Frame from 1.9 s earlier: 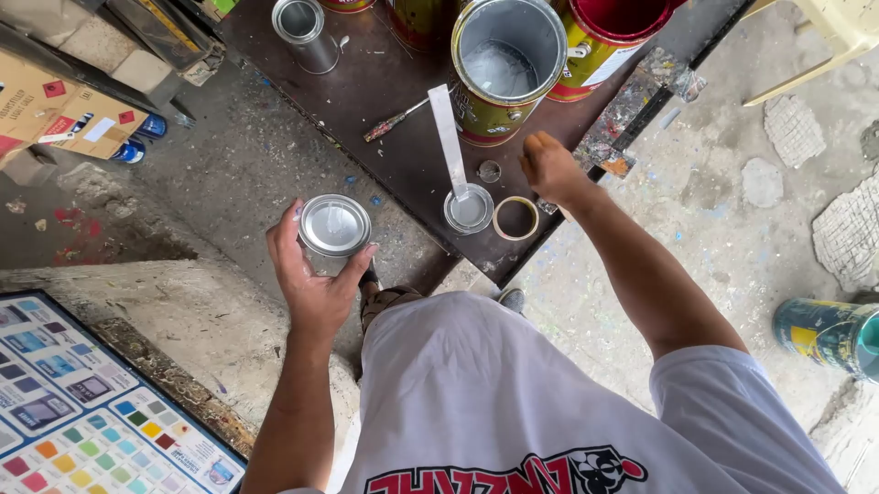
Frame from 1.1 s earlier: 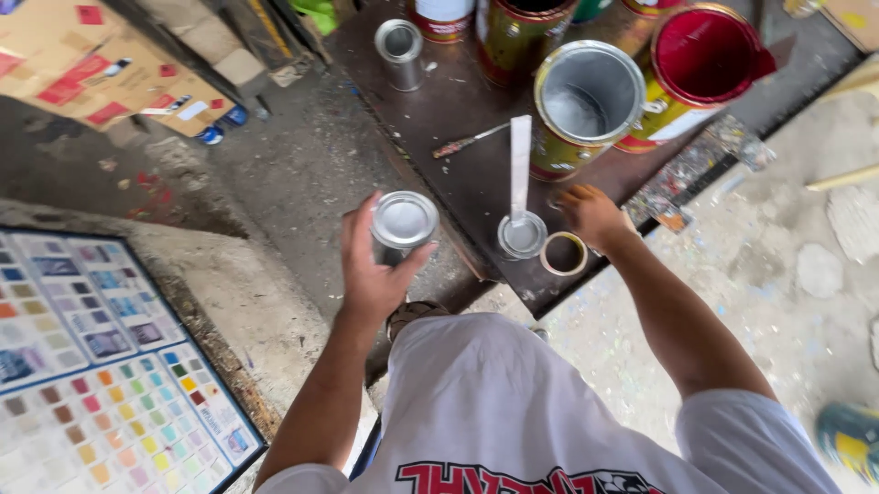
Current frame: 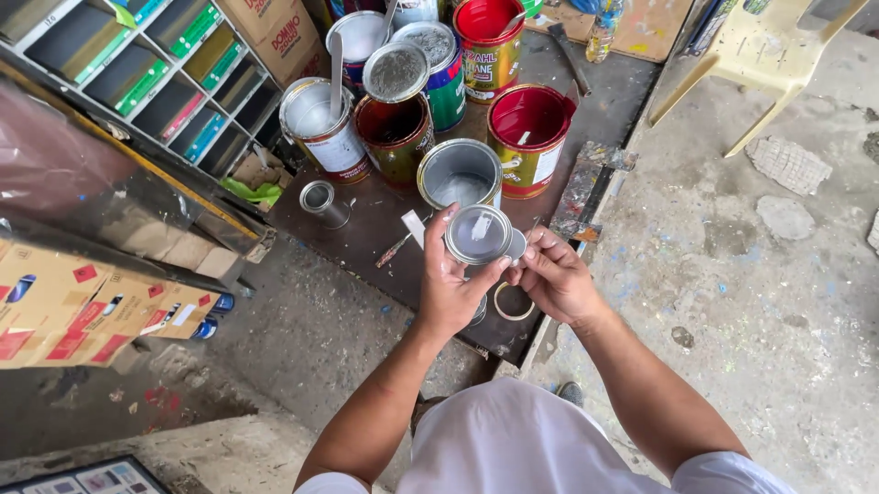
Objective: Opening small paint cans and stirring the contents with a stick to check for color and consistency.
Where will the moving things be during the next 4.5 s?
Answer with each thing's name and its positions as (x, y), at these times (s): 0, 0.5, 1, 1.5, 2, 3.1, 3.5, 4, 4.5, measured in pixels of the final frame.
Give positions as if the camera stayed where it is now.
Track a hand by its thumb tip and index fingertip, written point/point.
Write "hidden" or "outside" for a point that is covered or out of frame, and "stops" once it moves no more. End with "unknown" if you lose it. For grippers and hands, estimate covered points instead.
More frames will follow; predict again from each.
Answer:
small closed silver can: (478, 236) (438, 222) (275, 229) (204, 240) (222, 250) (203, 301) (121, 317) (109, 325) (124, 326)
round gray sample disc: (515, 244) (507, 205) (340, 207) (269, 186) (261, 210) (280, 210) (256, 259) (211, 306) (173, 280)
left hand: (504, 264)/(449, 205) (463, 243)/(409, 201) (287, 240)/(222, 226) (212, 256)/(150, 234) (253, 270)/(175, 247) (232, 314)/(153, 320) (156, 331)/(40, 344) (144, 339)/(31, 358) (159, 331)/(67, 349)
right hand: (527, 251)/(522, 247) (519, 214)/(515, 207) (352, 214)/(339, 202) (270, 182)/(261, 172) (254, 198)/(250, 195) (292, 200)/(265, 162) (266, 255)/(231, 227) (222, 314)/(222, 305) (178, 280)/(187, 273)

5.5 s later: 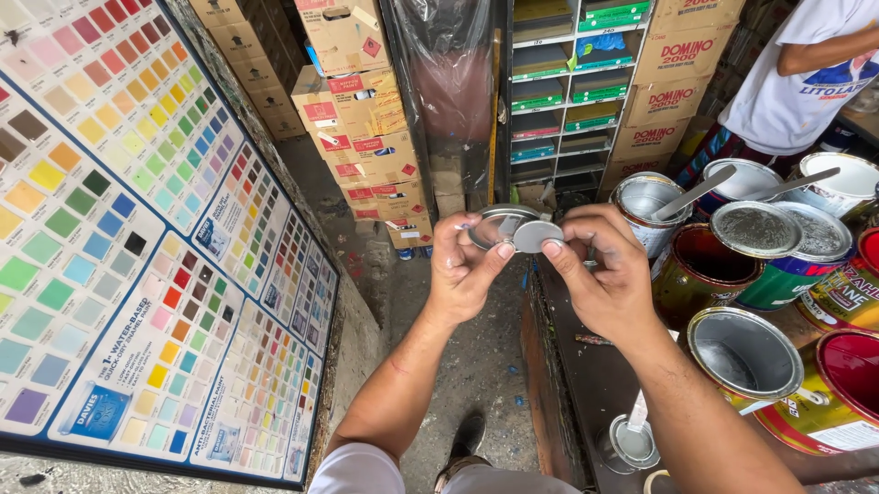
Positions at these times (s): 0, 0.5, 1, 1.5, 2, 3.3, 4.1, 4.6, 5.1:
small closed silver can: (503, 228) (512, 224) (508, 233) (505, 238) (509, 249) (501, 258) (511, 252) (502, 252) (501, 253)
round gray sample disc: (537, 236) (550, 218) (541, 229) (538, 233) (545, 240) (536, 266) (545, 244) (537, 249) (533, 247)
left hand: (503, 250)/(476, 218) (520, 264)/(484, 196) (514, 270)/(481, 205) (512, 275)/(480, 211) (515, 286)/(484, 220) (502, 282)/(481, 244) (515, 286)/(489, 225) (509, 288)/(482, 228) (507, 287)/(480, 227)
right hand: (548, 238)/(557, 237) (558, 216)/(565, 233) (549, 230)/(557, 243) (549, 234)/(555, 247) (555, 239)/(562, 254) (546, 269)/(556, 271) (555, 243)/(558, 259) (547, 252)/(552, 266) (542, 248)/(547, 263)

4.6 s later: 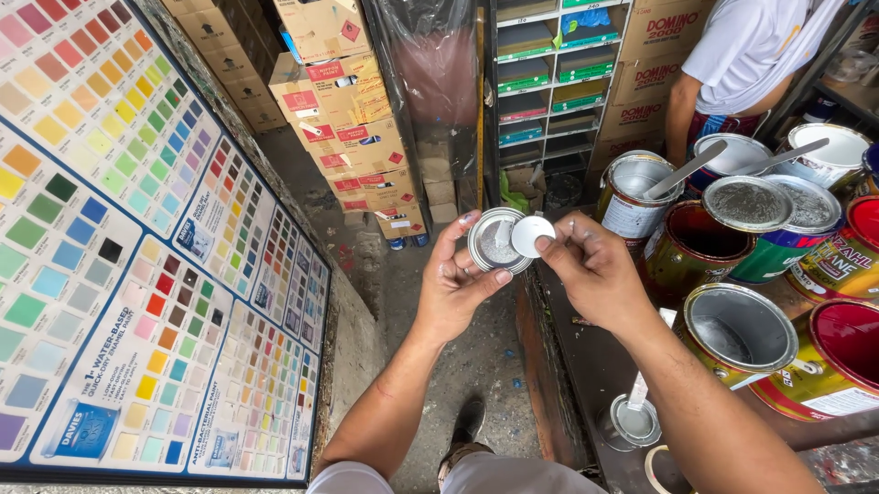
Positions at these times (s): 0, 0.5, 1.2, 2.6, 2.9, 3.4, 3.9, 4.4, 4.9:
small closed silver can: (497, 240) (495, 241) (487, 251) (509, 242) (505, 243) (504, 243) (573, 293) (606, 350) (623, 344)
round gray sample disc: (533, 236) (528, 234) (524, 256) (540, 235) (538, 237) (538, 238) (813, 297) (707, 447) (706, 409)
left hand: (506, 277)/(475, 216) (503, 276)/(473, 216) (495, 282)/(467, 242) (514, 279)/(484, 216) (512, 281)/(480, 220) (511, 282)/(480, 221) (562, 323)/(542, 278) (600, 369)/(590, 335) (595, 430)/(602, 380)
right hand: (543, 239)/(549, 253) (538, 234)/(543, 250) (535, 261)/(543, 264) (548, 238)/(553, 254) (547, 239)/(551, 253) (547, 240)/(551, 255) (815, 314)/(821, 331) (712, 452)/(716, 456) outside

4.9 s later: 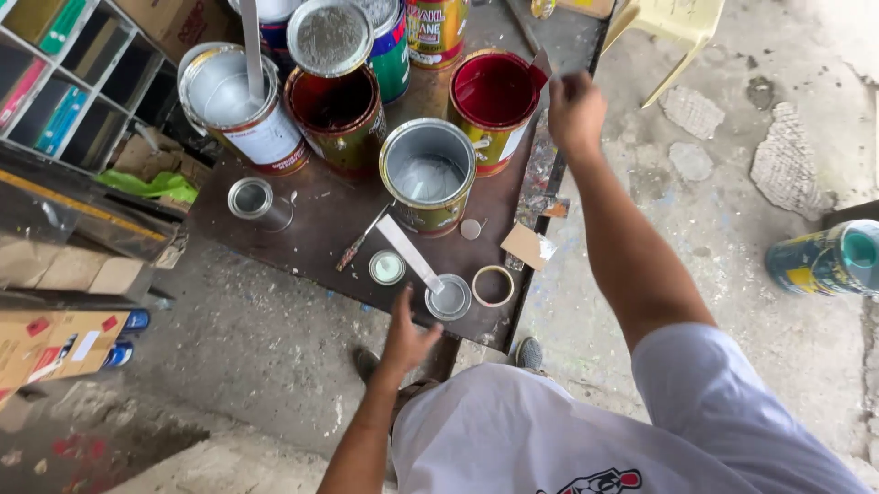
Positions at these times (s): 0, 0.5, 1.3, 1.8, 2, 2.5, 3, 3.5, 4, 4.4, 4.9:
small open can of gray paint: (448, 296) (446, 297) (427, 286) (473, 140) (483, 94) (499, 65) (494, 68) (407, 159) (389, 265) (389, 278) (391, 260)
long metal stirring stick: (409, 252) (409, 251) (360, 231) (404, 21) outside outside outside (322, 60) (293, 209) (290, 227) (359, 178)
red-stained putty knife: (541, 71) (555, 50) (493, 84) (525, 1) outside outside (523, 12) (540, 104) (534, 49) (527, 51) (526, 67)
left hand: (440, 325)/(406, 285) (466, 312)/(432, 280) (453, 301)/(408, 265) (500, 175)/(446, 127) (506, 130)/(456, 85) (522, 99)/(471, 49) (519, 105)/(460, 54) (433, 187)/(377, 149) (429, 278)/(359, 251) (428, 291)/(357, 263) (424, 274)/(359, 242)
right hand: (556, 81)/(558, 86) (574, 55)/(569, 57) (495, 92)/(492, 91) outside outside outside (538, 8)/outside (553, 108)/(551, 109) (542, 44)/(542, 40) (527, 46)/(529, 37) (364, 217)/(403, 221)

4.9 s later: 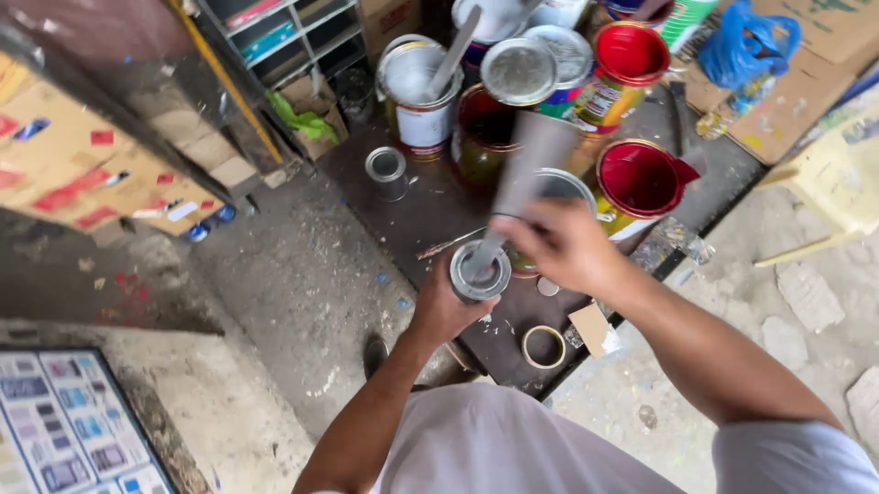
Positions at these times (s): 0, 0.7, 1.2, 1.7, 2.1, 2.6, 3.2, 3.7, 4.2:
small open can of gray paint: (479, 272) (457, 272) (460, 269) (464, 273) (470, 274) (463, 273) (460, 278) (468, 273) (470, 272)
long metal stirring stick: (518, 189) (547, 199) (534, 203) (529, 209) (548, 236) (538, 272) (529, 231) (557, 212) (553, 216)
left hand: (499, 299)/(460, 243) (478, 295)/(437, 249) (477, 292)/(439, 247) (486, 297)/(441, 250) (486, 303)/(446, 252) (475, 298)/(435, 254) (476, 305)/(437, 257) (484, 303)/(443, 252) (484, 301)/(450, 247)
right hand: (497, 222)/(525, 243) (524, 217)/(518, 206) (509, 221)/(522, 255) (503, 237)/(509, 267) (509, 268)/(502, 250) (480, 271)/(484, 269) (479, 258)/(492, 265) (522, 242)/(516, 234) (507, 244)/(526, 269)

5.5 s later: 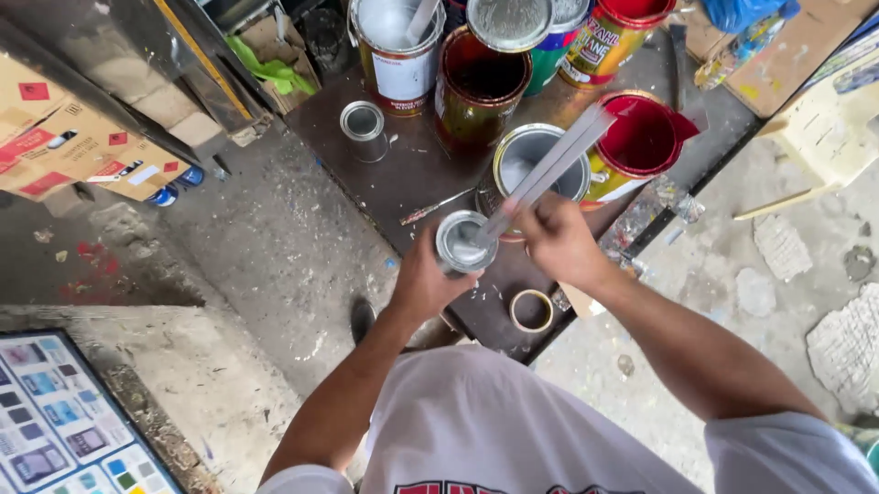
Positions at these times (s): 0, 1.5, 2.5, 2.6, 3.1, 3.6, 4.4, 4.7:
long metal stirring stick: (544, 176) (578, 170) (531, 264) (546, 195) (547, 193) (525, 252) (567, 161) (572, 179)
left hand: (484, 275)/(443, 216) (479, 275)/(441, 221) (483, 283)/(448, 221) (480, 286)/(442, 227) (482, 284)/(452, 232) (488, 282)/(459, 221) (481, 280)/(445, 219) (489, 275)/(455, 215)
right hand: (509, 203)/(532, 238) (538, 189)/(530, 175) (487, 254)/(491, 241) (508, 213)/(522, 235) (514, 229)/(528, 241) (505, 252)/(510, 249) (505, 254)/(527, 257) (519, 216)/(536, 251)

